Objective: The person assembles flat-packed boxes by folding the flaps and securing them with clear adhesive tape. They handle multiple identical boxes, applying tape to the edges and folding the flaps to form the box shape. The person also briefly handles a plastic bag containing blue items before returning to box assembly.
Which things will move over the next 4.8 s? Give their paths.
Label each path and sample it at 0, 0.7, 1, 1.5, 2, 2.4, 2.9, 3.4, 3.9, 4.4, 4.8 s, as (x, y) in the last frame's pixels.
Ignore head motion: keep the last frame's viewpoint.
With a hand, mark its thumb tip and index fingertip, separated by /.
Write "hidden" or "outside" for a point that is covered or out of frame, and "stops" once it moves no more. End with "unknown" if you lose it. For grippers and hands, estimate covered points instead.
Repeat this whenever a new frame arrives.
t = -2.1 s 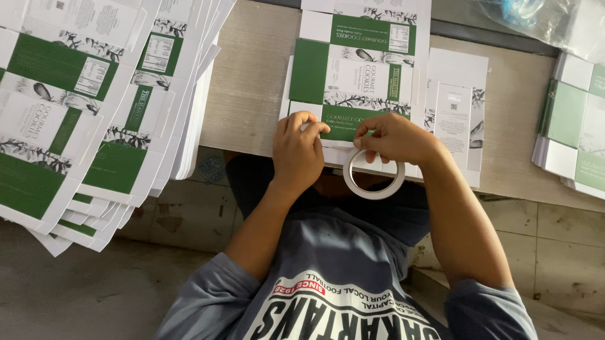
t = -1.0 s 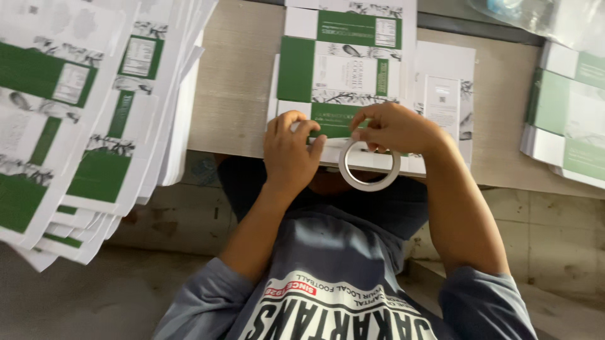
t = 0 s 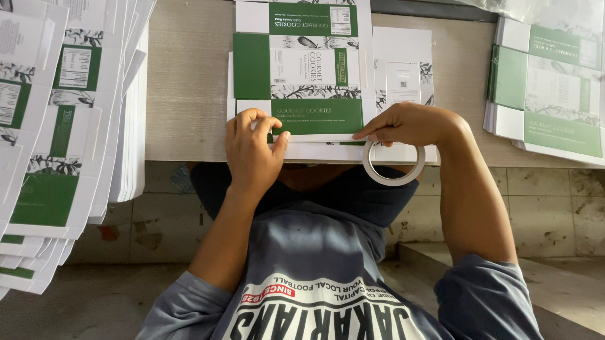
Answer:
white tape roll: (393, 159) (404, 160) (409, 159) (406, 160) (403, 160) (403, 160) (401, 163) (401, 163) (415, 249) (394, 247) (410, 233)
flat green and white cookie box: (302, 44) (304, 44) (305, 43) (302, 44) (301, 44) (301, 44) (301, 44) (302, 41) (302, 43) (297, 46) outside
left hand: (284, 135)/(276, 130) (282, 136)/(287, 128) (283, 136)/(288, 128) (285, 134)/(308, 133) (281, 134)/(308, 133) (284, 134)/(303, 129) (350, 140)/(353, 111) (361, 134)/(352, 111) (368, 143)/(355, 106) (366, 132)/(354, 106) outside
right hand: (375, 137)/(359, 137) (383, 139)/(363, 138) (384, 134)/(362, 130) (380, 141)/(358, 136) (378, 142)/(357, 139) (377, 142)/(358, 138) (376, 143)/(360, 134) (399, 142)/(390, 135) (407, 223)/(392, 215) (388, 220)/(377, 210) (398, 203)/(382, 195)

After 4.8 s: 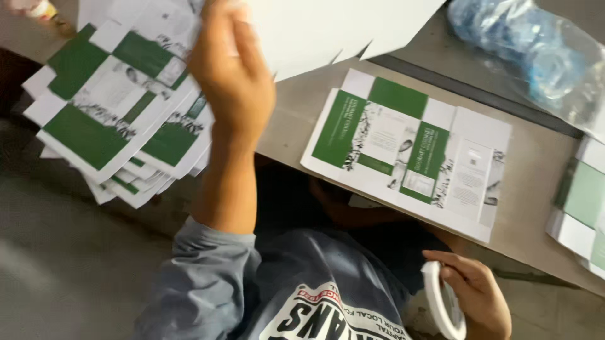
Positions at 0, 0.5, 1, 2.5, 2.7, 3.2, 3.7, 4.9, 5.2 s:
white tape roll: (442, 300) (408, 284) (392, 232) (380, 215) (384, 213) (409, 224) (410, 225) (405, 226) (440, 272)
flat green and white cookie box: (326, 24) (159, 74) (167, 81) stops
left hand: (233, 32)/(236, 2) (130, 158)/(153, 150) (275, 170)/(267, 140) (351, 174)/(349, 161) (352, 175)/(349, 162) (352, 175)/(349, 161) (352, 174)/(349, 161) (383, 188)/(378, 169) (383, 188)/(383, 169)
right hand: (439, 266)/(424, 253) (427, 262)/(416, 251) (406, 218)/(401, 211) (378, 188)/(373, 185) (385, 191)/(377, 180) (402, 205)/(388, 196) (400, 205)/(387, 197) (413, 206)/(409, 203) (441, 248)/(425, 234)

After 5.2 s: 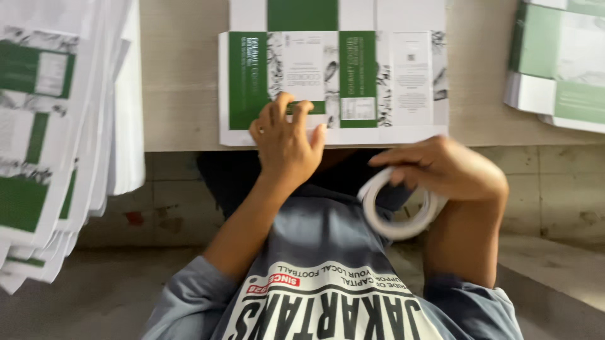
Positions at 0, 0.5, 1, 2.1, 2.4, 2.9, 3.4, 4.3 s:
white tape roll: (400, 202) (446, 156) (448, 156) (464, 151) (472, 155) (474, 154) (475, 154) (486, 116)
left hand: (320, 130)/(310, 109) (384, 113)/(394, 109) (380, 118)/(391, 114) (402, 126)/(395, 109) (401, 126)/(395, 109) (400, 127)/(392, 111) (427, 130)/(425, 96) (444, 129)/(429, 85)
right hand: (393, 177)/(375, 166) (446, 141)/(430, 134) (443, 137)/(427, 132) (446, 123)/(427, 127) (456, 130)/(433, 128) (453, 130)/(432, 128) (459, 134)/(450, 127) (502, 95)/(491, 83)

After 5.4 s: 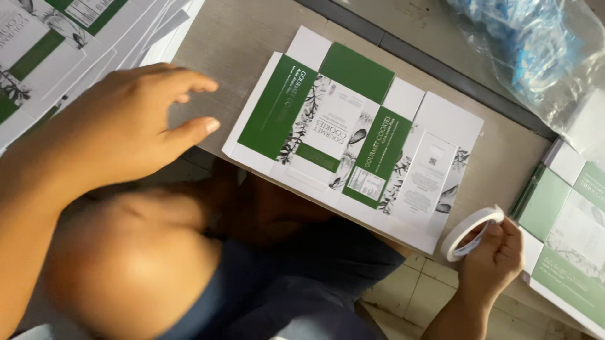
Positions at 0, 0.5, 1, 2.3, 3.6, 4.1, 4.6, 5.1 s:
white tape roll: (471, 234) (468, 240) (466, 230) (451, 185) (458, 166) (482, 185) stops
left hand: (209, 126)/(213, 87) (318, 54)/(338, 27) (385, 133)/(411, 99) (409, 131)/(418, 129) (424, 129)/(422, 130) stops
right hand: (495, 227)/(489, 217) (503, 245)/(507, 231) (501, 238)/(504, 224) (463, 156)/(460, 151) (451, 141)/(448, 148) (460, 153)/(469, 164) (457, 157)/(476, 168) (458, 159)/(477, 168)

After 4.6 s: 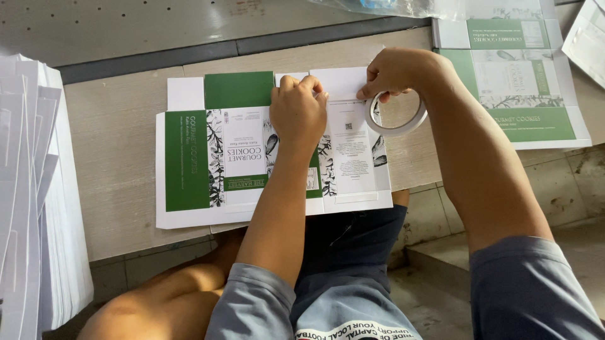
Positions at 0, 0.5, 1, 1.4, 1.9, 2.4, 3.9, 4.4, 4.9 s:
white tape roll: (395, 109) (395, 109) (394, 109) (400, 112) (404, 168) (362, 164) (347, 169) stops
left hand: (324, 95)/(320, 96) (325, 96)/(320, 95) (339, 99)/(337, 70) (356, 94)/(336, 63) (357, 89)/(326, 56) (336, 85)/(338, 60) (204, 146)/(160, 128) (195, 147)/(155, 132) (156, 156)/(137, 141)
right hand: (361, 99)/(381, 96) (362, 99)/(381, 96) (362, 101)/(375, 99) (393, 92)/(386, 88) (386, 142)/(369, 148) (356, 143)/(346, 140) (350, 148)/(341, 144) stops

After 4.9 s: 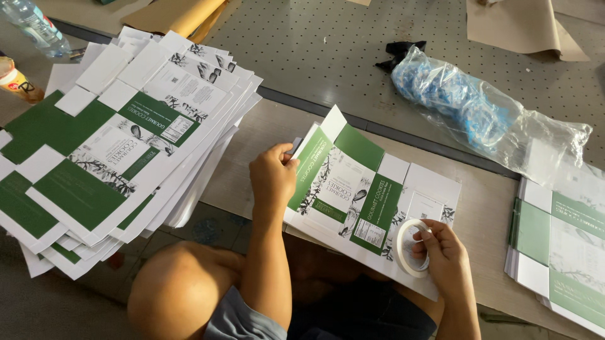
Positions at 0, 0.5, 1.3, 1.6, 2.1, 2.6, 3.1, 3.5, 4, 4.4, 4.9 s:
white tape roll: (416, 247) (422, 252) (425, 274) (403, 271) (380, 260) (379, 261) (378, 262) (445, 284) (446, 296) (447, 295) (452, 294)
flat green and white cookie box: (360, 196) (367, 196) (391, 167) (394, 168) (392, 167) (391, 168) (392, 169) (387, 167) stops
left hand: (295, 162)/(291, 147) (289, 157)/(293, 151) (380, 243)/(366, 239) (332, 209)/(337, 205) (334, 220)/(343, 218) (336, 219)/(344, 218) (351, 227)/(345, 218) (351, 227)/(346, 217) (352, 227)/(347, 218) (352, 226)/(350, 217) (407, 252)/(409, 233)
right hand: (427, 233)/(420, 226) (438, 236)/(439, 219) (454, 270)/(445, 256) (416, 254)/(409, 243) (369, 229)/(363, 229) (370, 230)/(362, 229) (368, 229)/(363, 229) (421, 252)/(421, 263) (417, 259)/(424, 270) (417, 258)/(425, 269) (433, 259)/(434, 264)

